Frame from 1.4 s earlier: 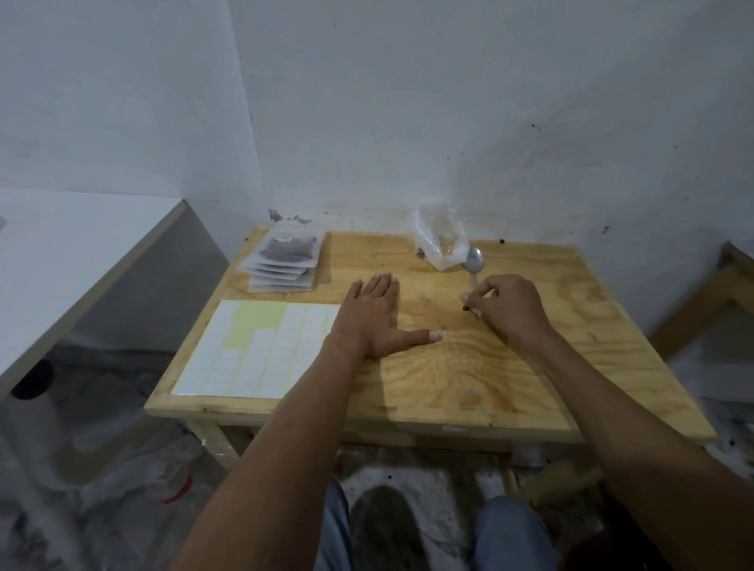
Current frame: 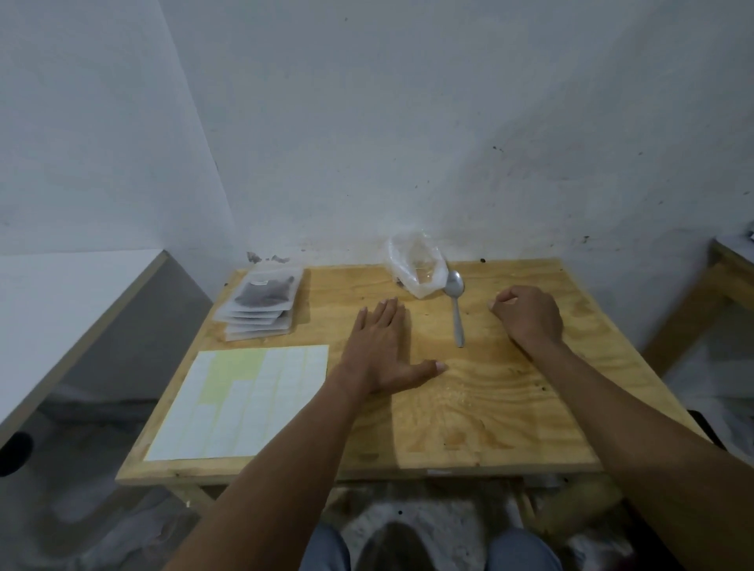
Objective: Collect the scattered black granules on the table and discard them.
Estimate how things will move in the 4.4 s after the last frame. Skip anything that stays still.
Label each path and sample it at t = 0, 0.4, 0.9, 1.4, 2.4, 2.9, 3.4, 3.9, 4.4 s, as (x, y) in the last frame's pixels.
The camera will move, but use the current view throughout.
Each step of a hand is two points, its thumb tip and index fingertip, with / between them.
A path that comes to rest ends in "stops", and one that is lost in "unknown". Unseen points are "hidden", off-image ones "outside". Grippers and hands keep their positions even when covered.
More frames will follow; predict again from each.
clear plastic bag: (417, 264) (417, 264) (417, 264) (417, 264) (419, 253) (445, 239) outside outside outside
black granule: (399, 283) hidden hidden hidden hidden (451, 259) outside hidden hidden
left hand: (442, 362)/(399, 299) (484, 348)/(427, 295) (484, 348)/(428, 296) (482, 346)/(426, 293) (443, 276)/(424, 254) (450, 266)/(438, 248) outside outside (735, 553)/(719, 534)
right hand: (491, 299)/(497, 302) (505, 285)/(505, 301) (496, 259)/(497, 269) (483, 257)/(491, 266) (531, 283)/(530, 292) (543, 291)/(566, 316) outside outside outside

